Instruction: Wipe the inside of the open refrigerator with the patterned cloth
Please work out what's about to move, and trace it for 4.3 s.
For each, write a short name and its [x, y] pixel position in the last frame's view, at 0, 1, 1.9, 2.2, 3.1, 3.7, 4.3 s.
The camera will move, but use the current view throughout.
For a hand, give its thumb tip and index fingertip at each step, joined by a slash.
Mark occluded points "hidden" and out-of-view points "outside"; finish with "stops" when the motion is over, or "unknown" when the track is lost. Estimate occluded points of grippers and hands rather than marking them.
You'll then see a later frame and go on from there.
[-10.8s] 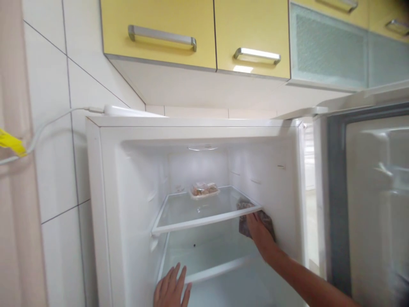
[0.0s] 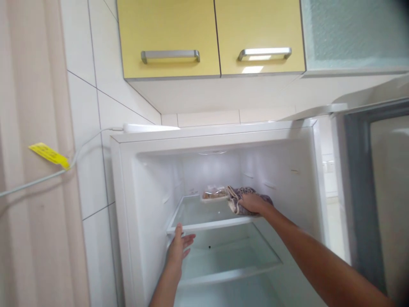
patterned brown cloth: hidden [188, 213] [193, 200] [194, 198] [192, 207] [193, 196] hidden
left hand: [179, 224]/[187, 230] [206, 215]/[208, 213] unknown

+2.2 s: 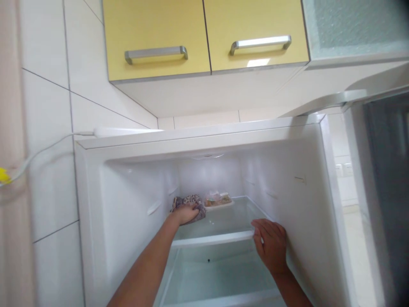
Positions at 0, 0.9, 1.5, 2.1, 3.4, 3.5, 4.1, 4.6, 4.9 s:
patterned brown cloth: [189, 207] [184, 218] [189, 204] hidden [173, 194] [176, 193] [175, 195] [143, 230] [138, 232]
left hand: [201, 211]/[199, 206] [194, 231]/[195, 215] [193, 214]/[198, 198] unknown

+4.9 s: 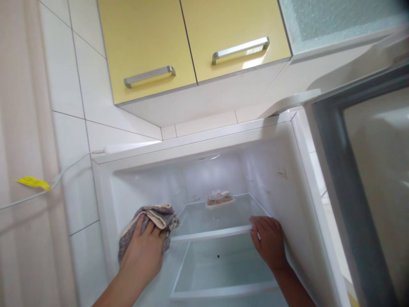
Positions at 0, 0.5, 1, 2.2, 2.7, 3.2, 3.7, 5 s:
patterned brown cloth: [147, 229] [167, 211] [180, 201] [172, 176] [179, 182] [188, 197] hidden [192, 183]

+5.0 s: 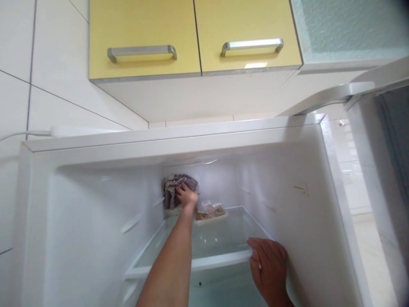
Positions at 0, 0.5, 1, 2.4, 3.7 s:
patterned brown cloth: [179, 190] hidden hidden [216, 176] hidden

